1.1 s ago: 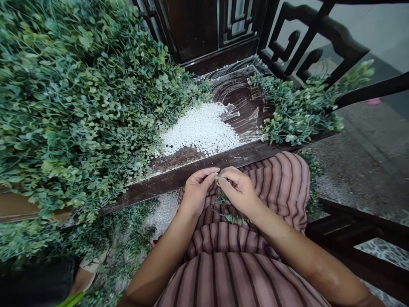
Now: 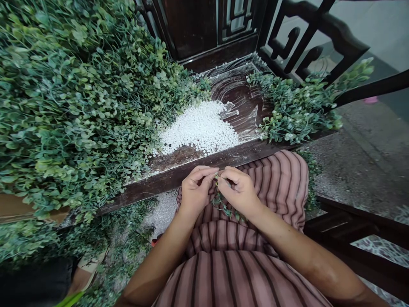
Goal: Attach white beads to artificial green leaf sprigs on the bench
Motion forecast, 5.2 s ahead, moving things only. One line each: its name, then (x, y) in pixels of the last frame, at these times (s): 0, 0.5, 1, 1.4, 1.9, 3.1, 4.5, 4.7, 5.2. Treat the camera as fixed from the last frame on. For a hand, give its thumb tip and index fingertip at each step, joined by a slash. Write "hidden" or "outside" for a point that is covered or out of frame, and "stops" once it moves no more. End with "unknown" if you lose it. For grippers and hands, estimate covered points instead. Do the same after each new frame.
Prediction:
artificial green leaf sprig: hidden hidden hidden hidden hidden hidden hidden (141, 145) (154, 141)
left hand: (215, 174)/(219, 171) (216, 174)/(219, 170) (216, 175)/(221, 172) (216, 173)/(223, 172) (216, 174)/(221, 169) (218, 175)/(217, 175) (150, 148)/(148, 147) (136, 143)/(141, 149) (137, 138)/(145, 149)
right hand: (220, 179)/(223, 190) (220, 178)/(223, 189) (222, 177)/(225, 187) (221, 176)/(224, 187) (221, 175)/(226, 185) (218, 178)/(223, 188) (284, 160)/(286, 155) (277, 161)/(278, 158) (218, 163)/(217, 151)

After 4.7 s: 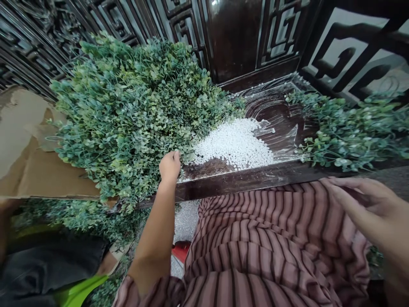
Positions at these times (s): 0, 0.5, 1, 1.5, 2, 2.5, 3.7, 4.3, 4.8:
artificial green leaf sprig: (180, 153) (197, 153) (229, 170) (243, 173) (262, 173) (268, 177) (251, 178) (261, 190) (262, 193)
left hand: (177, 152)/(179, 157) (185, 149)/(188, 159) (235, 184)/(236, 190) (236, 190)/(229, 176) (219, 177)/(217, 178) (218, 182)/(215, 171) (252, 191)/(252, 201) (228, 164)/(230, 163) (237, 171)/(236, 170)
right hand: (327, 190)/(328, 186) (256, 181)/(255, 169) (243, 165)/(239, 163) (250, 163)/(256, 165) (267, 160)/(274, 159) (269, 156)/(271, 166) (256, 177)/(257, 177) (262, 178)/(258, 178) (261, 184)/(252, 177)

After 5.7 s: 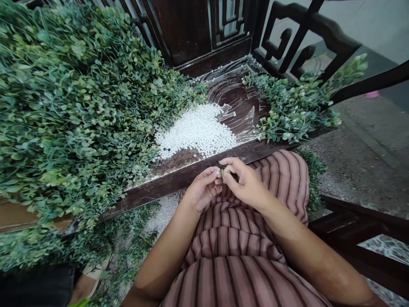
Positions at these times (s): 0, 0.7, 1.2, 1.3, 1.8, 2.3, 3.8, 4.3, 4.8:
artificial green leaf sprig: (226, 173) (228, 176) (228, 174) (229, 175) (228, 178) (228, 177) (227, 169) (232, 169) (244, 169)
left hand: (220, 174)/(218, 174) (220, 174)/(218, 174) (221, 173)/(219, 171) (222, 175)/(219, 172) (222, 174)/(219, 173) (222, 174)/(219, 173) (231, 178)/(227, 173) (231, 174)/(220, 171) (208, 165)/(207, 164)
right hand: (225, 174)/(220, 165) (220, 176)/(219, 171) (222, 175)/(222, 170) (222, 175)/(222, 171) (220, 177)/(220, 173) (220, 176)/(221, 171) (225, 175)/(233, 171) (245, 158)/(240, 162) (252, 160)/(247, 163)

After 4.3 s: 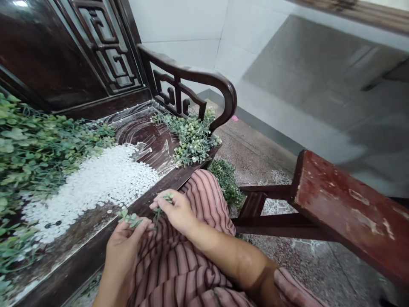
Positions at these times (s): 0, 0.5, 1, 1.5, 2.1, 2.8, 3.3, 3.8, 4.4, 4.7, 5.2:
artificial green leaf sprig: (148, 214) (158, 210) (156, 216) (151, 229) (146, 237) (150, 237) (150, 238) (149, 239) (142, 250) (131, 225) (143, 221)
small white bead: hidden hidden hidden hidden (132, 233) (136, 234) (136, 233) (139, 225) hidden hidden hidden
left hand: (148, 221)/(139, 221) (121, 222)/(121, 220) (106, 216)/(110, 213) (120, 221)/(115, 223) (131, 230)/(130, 230) (136, 232)/(134, 233) (138, 230)/(135, 233) (138, 226)/(140, 225) (144, 222)/(147, 220) (139, 220)/(142, 208) (119, 216)/(128, 209)
right hand: (154, 199)/(155, 203) (161, 198)/(161, 202) (154, 210)/(148, 211) (145, 218)/(142, 227) (137, 228)/(143, 240) (140, 229)/(143, 239) (140, 230)/(141, 241) (137, 228)/(140, 240) (150, 233)/(153, 255) (131, 225)/(134, 209) (134, 218)/(139, 221)

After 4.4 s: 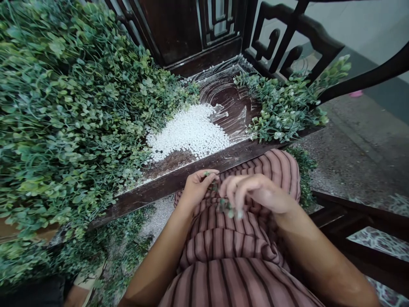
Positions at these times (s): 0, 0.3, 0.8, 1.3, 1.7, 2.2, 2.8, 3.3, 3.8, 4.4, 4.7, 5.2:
artificial green leaf sprig: (220, 194) (210, 172) (219, 174) (219, 178) (215, 182) (217, 177) (217, 176) (217, 178) (217, 177) stops
left hand: (221, 174)/(219, 174) (215, 171)/(217, 163) (199, 161)/(204, 159) (182, 150)/(185, 150) (204, 168)/(203, 163) (212, 174)/(210, 170) (212, 173)/(209, 170) (212, 175)/(208, 173) (212, 174)/(209, 172) (212, 173)/(210, 172) (213, 175)/(210, 174) (212, 171)/(210, 170)
right hand: (248, 185)/(234, 204) (217, 171)/(214, 160) (215, 167)/(214, 171) (213, 169)/(214, 176) (212, 172)/(213, 181) (213, 177)/(213, 184) (214, 177)/(214, 184) (214, 179)/(215, 187) (215, 178)/(218, 186) (215, 177)/(218, 185) (214, 179)/(217, 186) (220, 171)/(220, 177)

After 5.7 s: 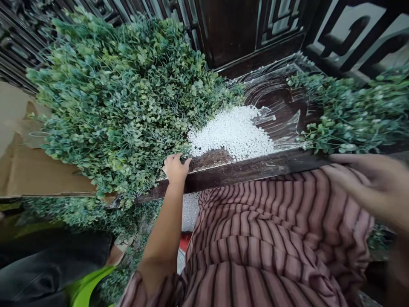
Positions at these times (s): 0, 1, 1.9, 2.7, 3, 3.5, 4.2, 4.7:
artificial green leaf sprig: hidden (243, 166) (254, 180) (252, 176) (259, 173) (262, 174) stops
small white bead: hidden hidden hidden (245, 167) (250, 173) stops
left hand: (188, 158)/(182, 155) (249, 180)/(243, 181) (231, 155)/(234, 152) (244, 166)/(241, 164) (252, 173)/(250, 172) (256, 174)/(251, 173) stops
right hand: (316, 178)/(310, 167) (251, 162)/(249, 166) (268, 166)/(264, 171) (254, 172)/(251, 175) (256, 174)/(253, 181) (259, 176)/(259, 183) stops

